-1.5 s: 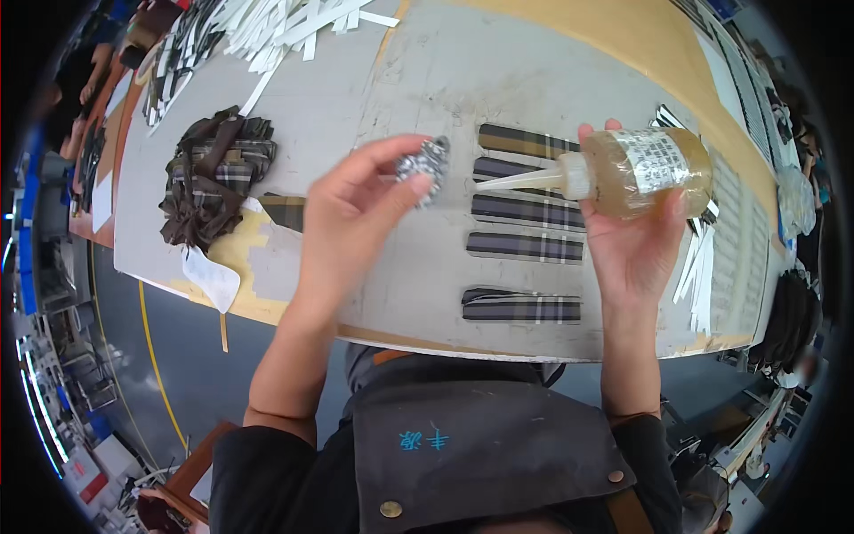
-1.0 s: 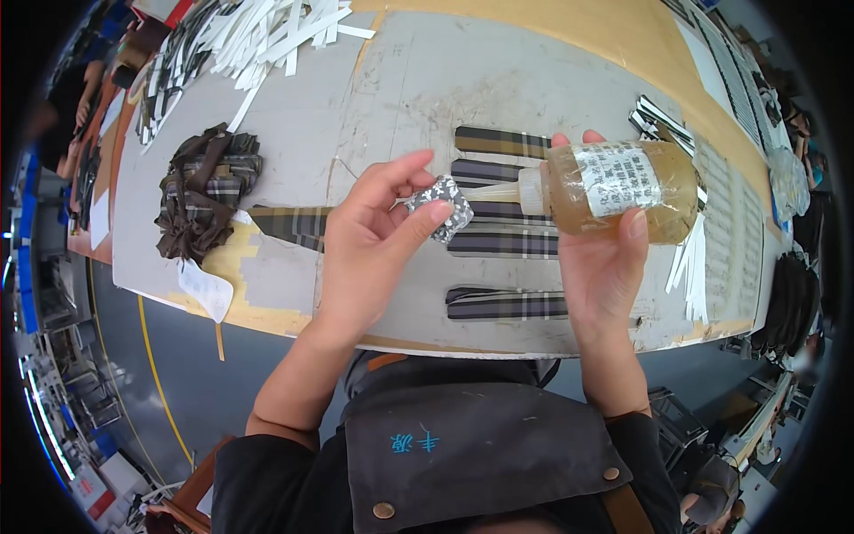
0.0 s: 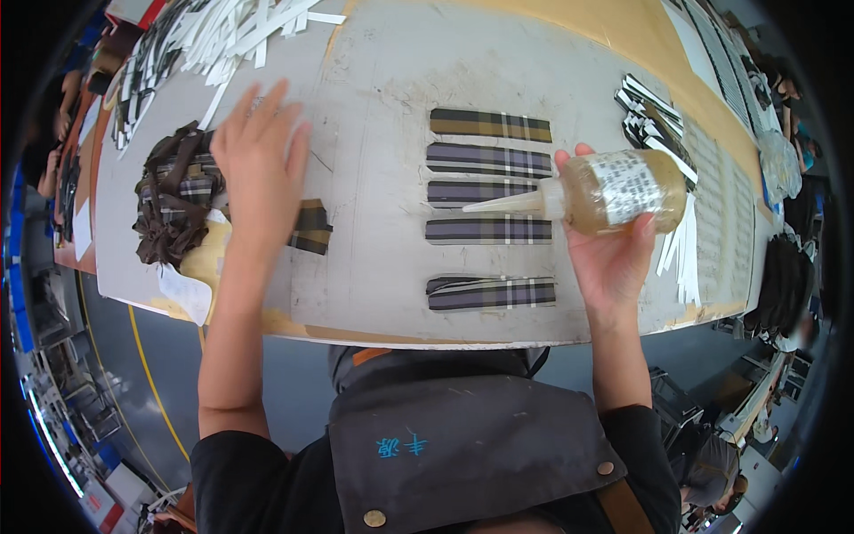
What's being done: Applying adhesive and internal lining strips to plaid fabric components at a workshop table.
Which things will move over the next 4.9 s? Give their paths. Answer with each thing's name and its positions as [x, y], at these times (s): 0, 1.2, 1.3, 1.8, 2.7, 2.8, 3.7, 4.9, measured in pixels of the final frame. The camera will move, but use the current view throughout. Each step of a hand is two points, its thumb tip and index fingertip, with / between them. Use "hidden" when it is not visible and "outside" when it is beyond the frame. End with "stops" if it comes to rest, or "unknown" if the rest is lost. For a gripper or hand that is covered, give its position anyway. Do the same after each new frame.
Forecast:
amber glue squeeze bottle: [617, 191] [531, 184] [526, 182] [608, 194] [551, 192] [580, 196] [561, 141] [576, 157]
left hand: [296, 128]/[295, 110] [516, 312]/[498, 263] [515, 311]/[496, 263] [499, 312]/[496, 254] [508, 323]/[497, 265] [506, 324]/[497, 264] [464, 270]/[464, 225] [444, 259]/[447, 220]
right hand: [651, 213]/[611, 140] [490, 230]/[520, 141] [485, 227]/[521, 136] [563, 225]/[626, 157] [497, 242]/[568, 145] [531, 239]/[595, 155] [519, 178]/[564, 114] [535, 189]/[587, 116]

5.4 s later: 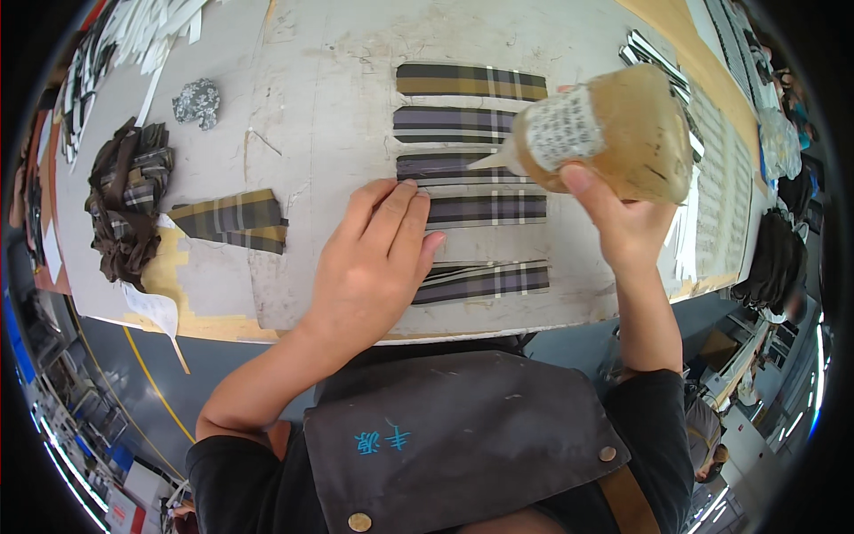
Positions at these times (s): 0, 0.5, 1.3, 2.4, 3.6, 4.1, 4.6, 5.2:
amber glue squeeze bottle: [603, 133] [743, 161] [583, 40] [564, 55] outside [651, 15] [587, 1] outside
left hand: [419, 238]/[422, 199] [404, 217]/[407, 182] [402, 184]/[410, 150] [399, 185]/[408, 158] unknown
right hand: [564, 166]/[602, 94] [692, 169]/[694, 136] [560, 97]/[582, 60] [515, 123]/[572, 53] [490, 39]/[508, 12] [608, 62]/[625, 45] [555, 54]/[570, 29] [572, 60]/[588, 39]

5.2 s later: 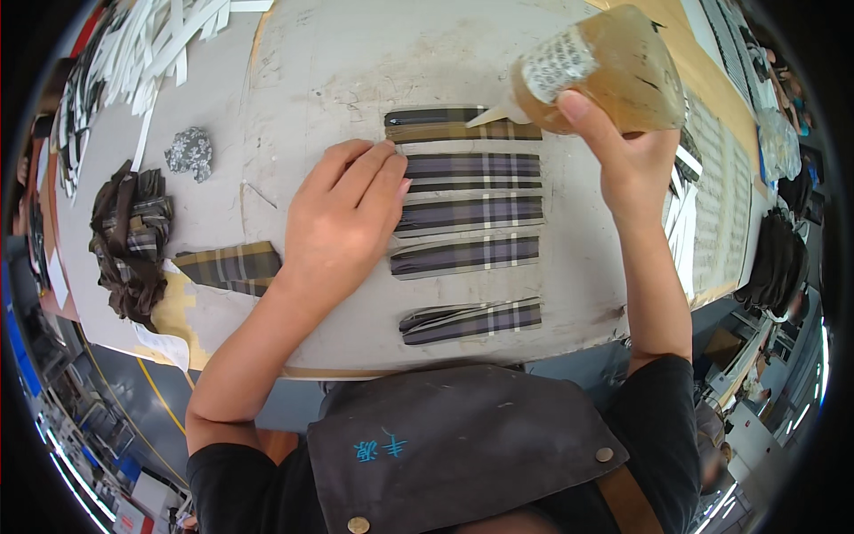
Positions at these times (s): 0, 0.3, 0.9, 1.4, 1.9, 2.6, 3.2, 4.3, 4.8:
amber glue squeeze bottle: [596, 73] [679, 121] [720, 234] [715, 248] stops
white lining strip: hidden hidden hidden hidden hidden [506, 280] [489, 317] [461, 253] [463, 255]
left hand: [391, 182]/[400, 159] [385, 176]/[393, 156] [374, 173]/[384, 152] [342, 177]/[353, 155] [345, 191]/[357, 170] [459, 276]/[468, 266] [418, 320]/[413, 317] [391, 264]/[373, 261] [386, 263]/[370, 261]
right hand: [564, 99]/[582, 70] [625, 118]/[640, 88] [700, 234]/[729, 230] [675, 232]/[684, 219] [706, 228]/[702, 226] [501, 300]/[498, 283] [545, 305]/[581, 299] [527, 242]/[539, 225] [570, 234]/[569, 219]

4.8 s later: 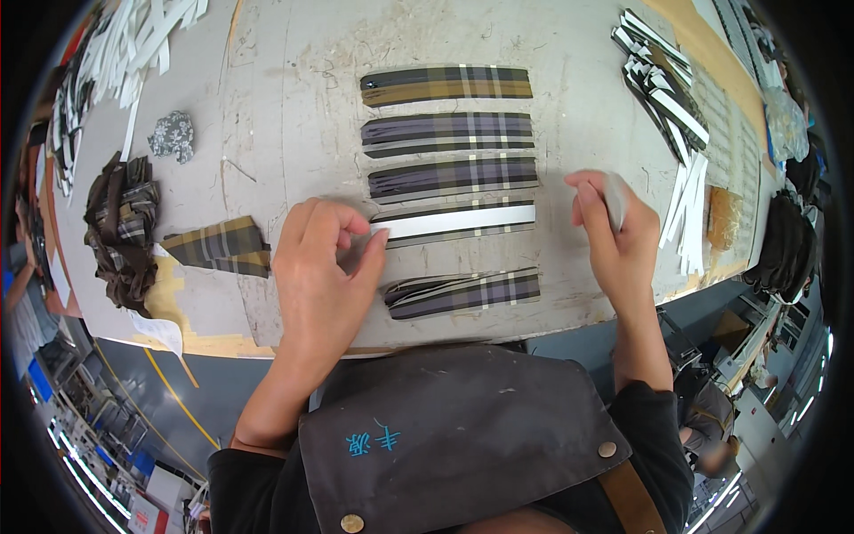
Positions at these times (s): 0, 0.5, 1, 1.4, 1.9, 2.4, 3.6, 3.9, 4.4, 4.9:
white lining strip: hidden hidden hidden hidden hidden hidden hidden hidden [509, 275] [464, 216]
left hand: [375, 234]/[356, 233] [386, 286]/[400, 259] [478, 302]/[499, 245] [491, 301]/[497, 241] [484, 294]/[493, 237] [418, 310]/[414, 257] [379, 241]/[381, 229] [373, 239]/[374, 228] [470, 276]/[473, 267] [380, 224]/[374, 228]
right hand: [571, 201]/[570, 185] [538, 278]/[532, 246] [533, 273]/[527, 241] [533, 273]/[527, 241] [533, 269]/[525, 238] [548, 258]/[531, 232] [551, 258]/[530, 230] [552, 258]/[530, 227] [513, 271]/[500, 236] [542, 213]/[539, 211]

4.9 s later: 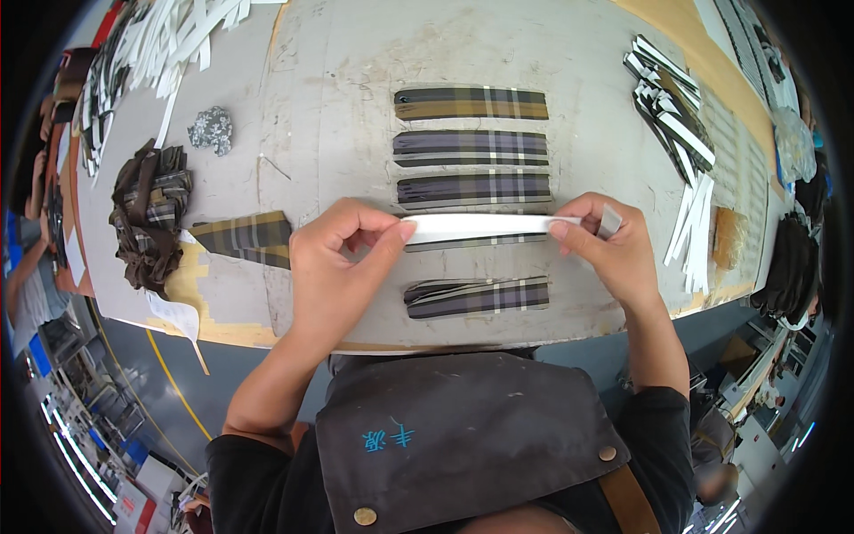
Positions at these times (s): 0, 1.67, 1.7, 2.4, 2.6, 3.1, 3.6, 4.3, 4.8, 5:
white lining strip: [480, 224] [478, 188] stops
white lining strip: [610, 222] [529, 228] [529, 231] [472, 156] [473, 155] [470, 156] [473, 148] stops
white lining strip: hidden hidden hidden hidden hidden hidden hidden hidden [672, 241] [636, 223]
left hand: [402, 229]/[396, 233] [472, 234]/[465, 225] [487, 243]/[482, 234] [399, 159]/[384, 161] [398, 159]/[383, 162] [393, 159]/[376, 162] [401, 217]/[408, 191] [399, 214]/[411, 171] [409, 213]/[414, 186] [443, 214]/[453, 186]
right hand: [551, 227]/[549, 225] [533, 206]/[546, 206] [528, 208]/[539, 207] [538, 160]/[545, 167] [536, 160]/[550, 168] [537, 159]/[552, 172] [500, 191]/[487, 167] [586, 180]/[581, 157] [671, 223]/[680, 220] [638, 233]/[642, 222]

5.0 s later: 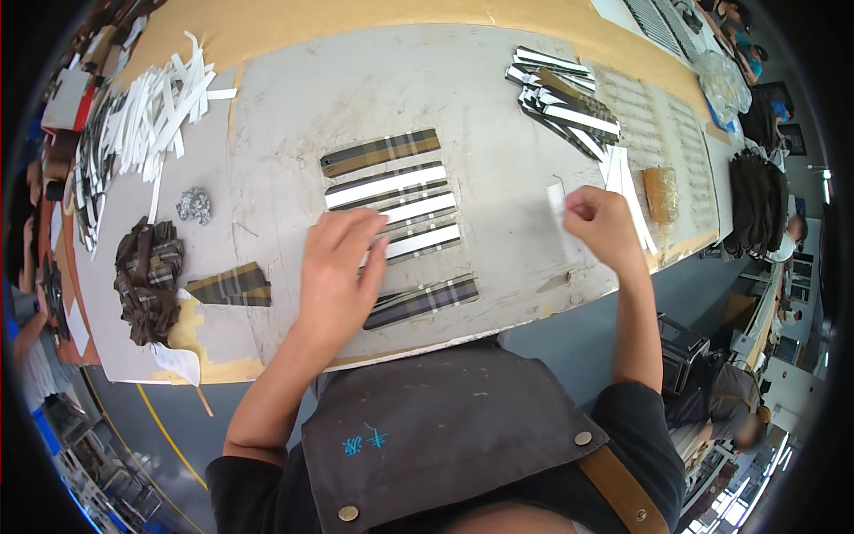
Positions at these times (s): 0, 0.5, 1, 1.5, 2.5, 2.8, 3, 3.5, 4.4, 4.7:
white lining strip: [558, 211] [423, 219] [414, 192] [388, 162] [387, 163] [386, 162] stops
left hand: [375, 242]/[377, 218] [388, 201]/[396, 196] [349, 208]/[355, 196] [330, 183]/[328, 185] [327, 179]/[318, 190] [324, 179]/[316, 187] [316, 191]/[311, 183] [370, 224]/[359, 187] [350, 219]/[347, 186] [311, 218]/[315, 189]
right hand: [561, 218]/[564, 209] [453, 216]/[447, 204] [438, 197]/[427, 188] [443, 145]/[451, 155] [444, 149]/[457, 155] [444, 149]/[453, 146] [427, 163]/[415, 148] [422, 191]/[394, 170] [460, 186]/[432, 161] [436, 188]/[408, 164]

